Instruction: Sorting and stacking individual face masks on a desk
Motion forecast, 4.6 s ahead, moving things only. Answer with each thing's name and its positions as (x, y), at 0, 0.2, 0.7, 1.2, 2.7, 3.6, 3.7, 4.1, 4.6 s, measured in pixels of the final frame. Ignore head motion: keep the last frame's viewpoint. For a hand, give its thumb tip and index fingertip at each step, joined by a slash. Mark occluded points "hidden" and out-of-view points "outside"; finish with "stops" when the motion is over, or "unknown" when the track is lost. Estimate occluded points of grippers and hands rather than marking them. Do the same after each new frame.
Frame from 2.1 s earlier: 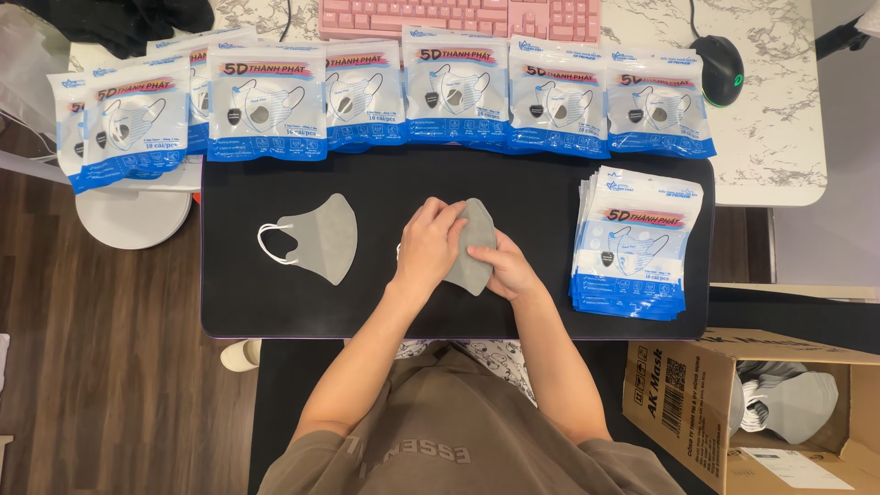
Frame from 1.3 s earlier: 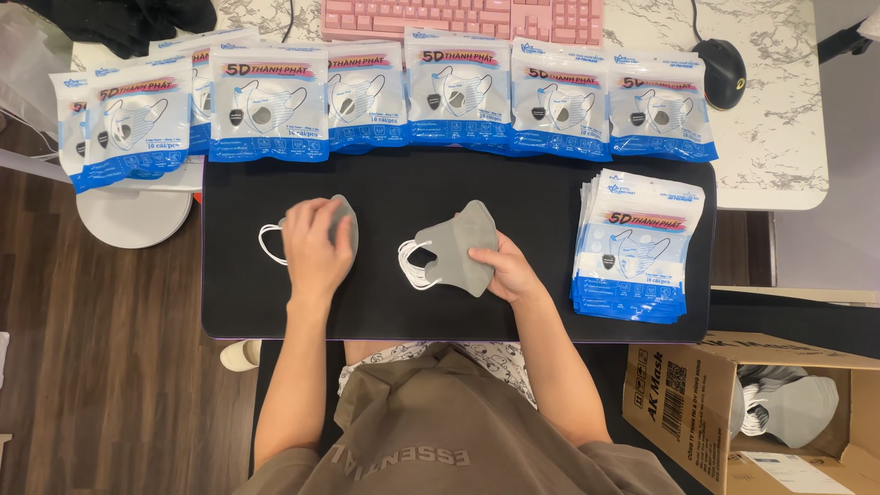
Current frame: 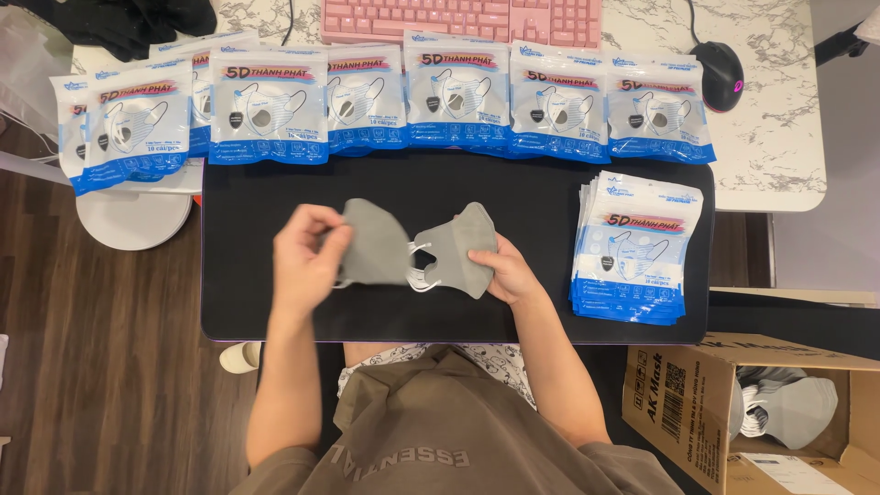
small stack of grey face masks: (458, 253) (479, 235) (472, 250) (458, 255) (469, 284) (468, 251) (465, 251) (461, 262) (450, 291)
single grey face mask: (373, 246) (448, 261) (472, 250) (461, 255) hidden hidden hidden hidden hidden
blue and white mask pouch: (637, 247) (637, 247) (637, 247) (641, 250) (450, 224) (402, 223) (398, 216) (381, 233) (399, 229)
left hand: (348, 229)/(340, 223) (431, 235)/(426, 219) (457, 226)/(457, 218) (600, 258)/(580, 238) (473, 248)/(473, 213) (433, 256)/(448, 236) (432, 254)/(441, 248) (423, 253)/(430, 249) (444, 261)/(438, 245)
right hand: (466, 252)/(458, 226) (470, 253)/(463, 231) (489, 234)/(467, 222) (463, 247)/(464, 230) (460, 245)/(461, 224) (464, 255)/(460, 236) (464, 257)/(461, 239) (467, 269)/(463, 252) (469, 295)/(457, 293)

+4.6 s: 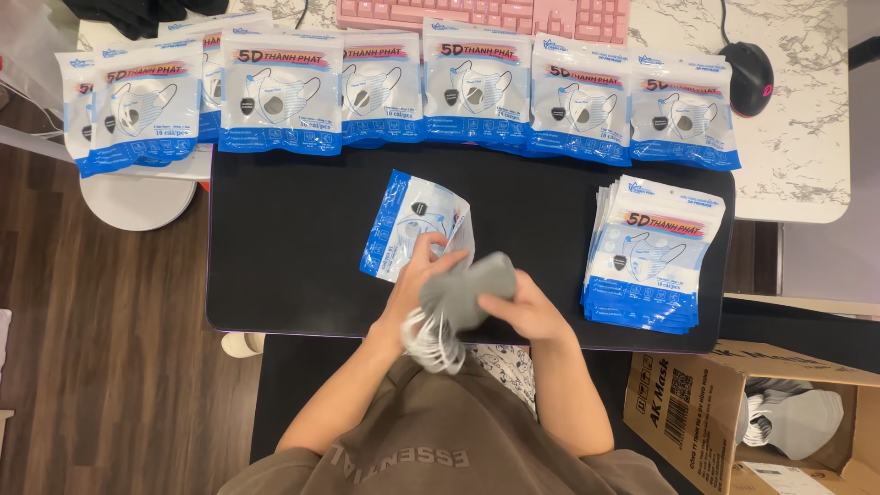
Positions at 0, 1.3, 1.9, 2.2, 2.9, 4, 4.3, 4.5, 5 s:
blue and white mask pouch: (417, 230) (455, 246) (452, 254) (452, 265) (455, 307) (468, 307) (469, 311) (463, 303) (461, 301)
left hand: (461, 264)/(454, 246) (479, 310)/(504, 278) (480, 320)/(507, 291) (480, 322)/(508, 300) (431, 294)/(431, 288) (421, 290)/(419, 295) (422, 297)/(423, 304) (420, 295)/(421, 301) (430, 299)/(430, 306)
right hand: (484, 300)/(472, 296) (469, 270)/(466, 265) (463, 290)/(456, 291) (474, 297)/(480, 301) (514, 307)/(505, 301) (520, 301)/(521, 293) (515, 306)/(514, 307) (510, 300)/(510, 305) (496, 299)/(497, 306)

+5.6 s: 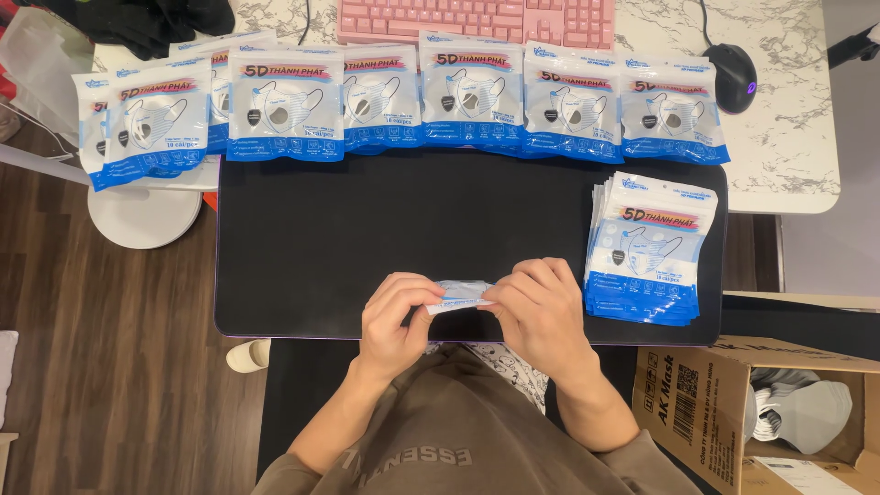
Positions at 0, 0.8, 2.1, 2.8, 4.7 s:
blue and white mask pouch: (461, 296) (475, 299) (209, 91) stops
left hand: (439, 297)/(441, 302) (464, 311)/(461, 318) (238, 134)/(173, 98) (230, 145)/(149, 124) (336, 216)/(300, 195)
right hand: (480, 297)/(482, 299) (467, 305)/(465, 315) (502, 261)/(506, 241) (538, 279)/(542, 261) (784, 398)/(823, 414)

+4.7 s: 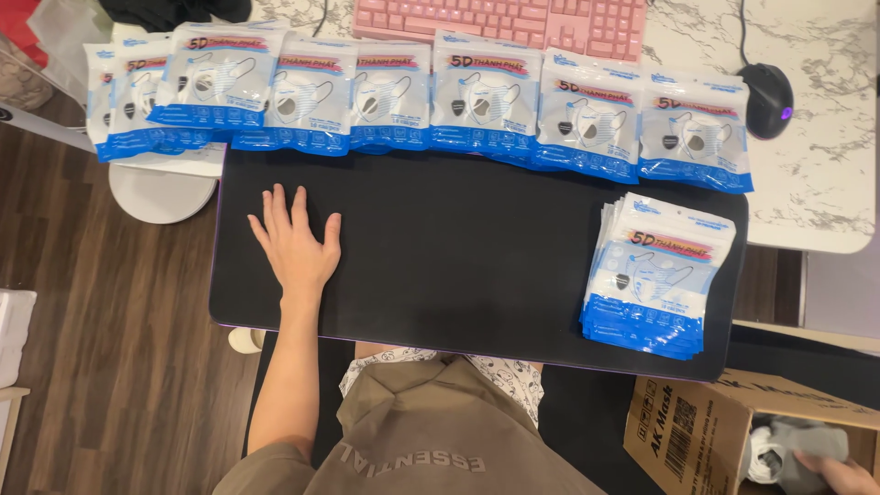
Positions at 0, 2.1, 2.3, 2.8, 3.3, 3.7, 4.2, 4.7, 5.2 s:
thick stack of grey face masks: (803, 454) hidden (638, 320) (416, 258) (445, 267) (426, 282) (398, 293) (284, 300) (294, 247)
left hand: (335, 214)/(301, 189) (338, 212)/(304, 190) (336, 214)/(301, 190) (406, 295)/(369, 209) (467, 337)/(449, 203) (421, 318)/(421, 229) (408, 339)/(376, 252) (304, 299)/(318, 254) (317, 225)/(312, 187)

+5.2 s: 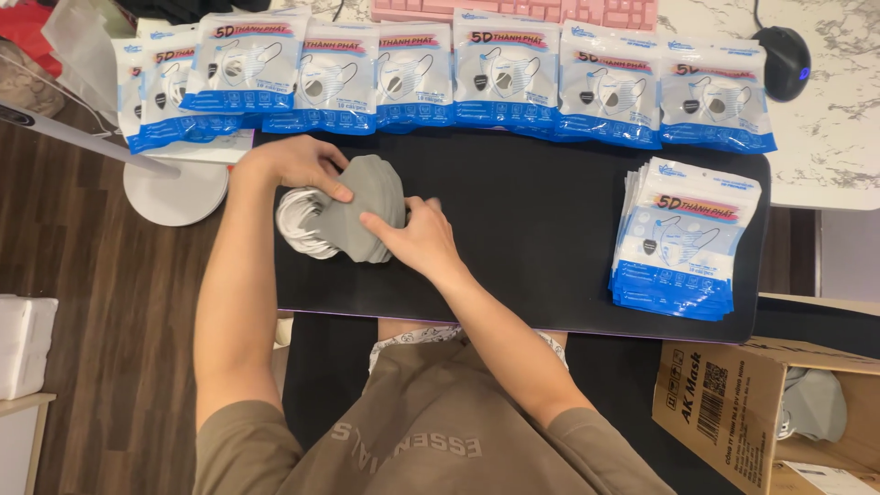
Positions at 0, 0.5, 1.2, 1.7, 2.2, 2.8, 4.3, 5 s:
thick stack of grey face masks: (352, 209) (361, 201) (378, 198) stops
single grey face mask: hidden hidden (406, 229) (498, 245) (508, 241) (510, 249) (499, 238) (510, 243)
single grey face mask: hidden hidden hidden hidden hidden hidden (349, 208) (509, 240)
left hand: (355, 201)/(346, 167) (365, 198)/(341, 165) (392, 216)/(400, 210) (495, 223)/(502, 216) (505, 222)/(504, 200) (507, 231)/(502, 210) (337, 191)/(332, 192) (505, 213)/(501, 204)
right hand: (362, 211)/(407, 203) (548, 210)/(488, 200) (516, 228)/(532, 257) (534, 226)/(510, 228) (523, 243)/(497, 216) (515, 243)/(499, 230) (514, 236)/(497, 204) (526, 228)/(503, 218)

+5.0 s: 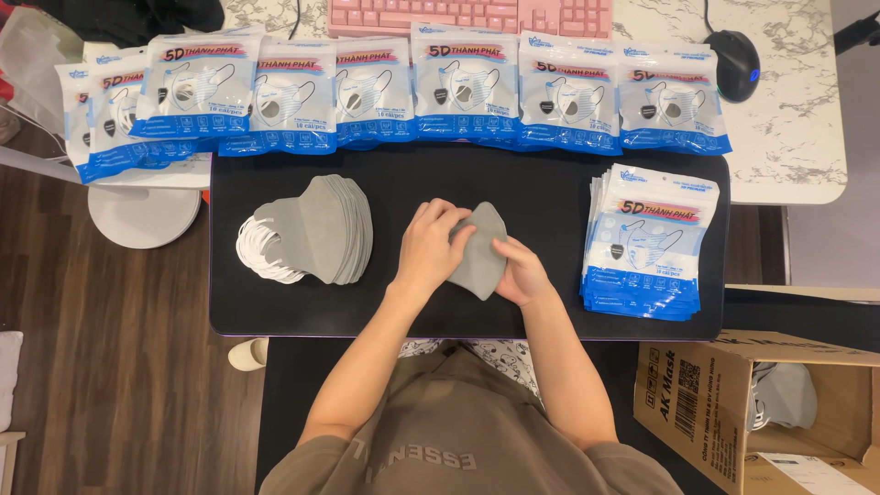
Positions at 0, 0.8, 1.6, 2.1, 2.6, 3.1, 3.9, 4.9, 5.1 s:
single grey face mask: (480, 253) (481, 253) (472, 251) (473, 252) (472, 251) (493, 235) (480, 252) (470, 253) (470, 252)
single grey face mask: hidden hidden (323, 225) (318, 223) (305, 222) (461, 261) (480, 251) (470, 253) (470, 252)
left hand: (471, 224)/(466, 215) (471, 227)/(475, 216) (308, 212)/(306, 185) (314, 203)/(295, 187) (273, 198)/(273, 186) (441, 232)/(445, 217) (471, 223)/(469, 218) (310, 201)/(306, 181) (316, 202)/(314, 179)
right hand: (494, 237)/(472, 228) (484, 245)/(471, 230) (480, 246)/(467, 218) (481, 246)/(468, 217) (481, 247)/(467, 217) (487, 246)/(474, 227) (482, 250)/(472, 229) stops

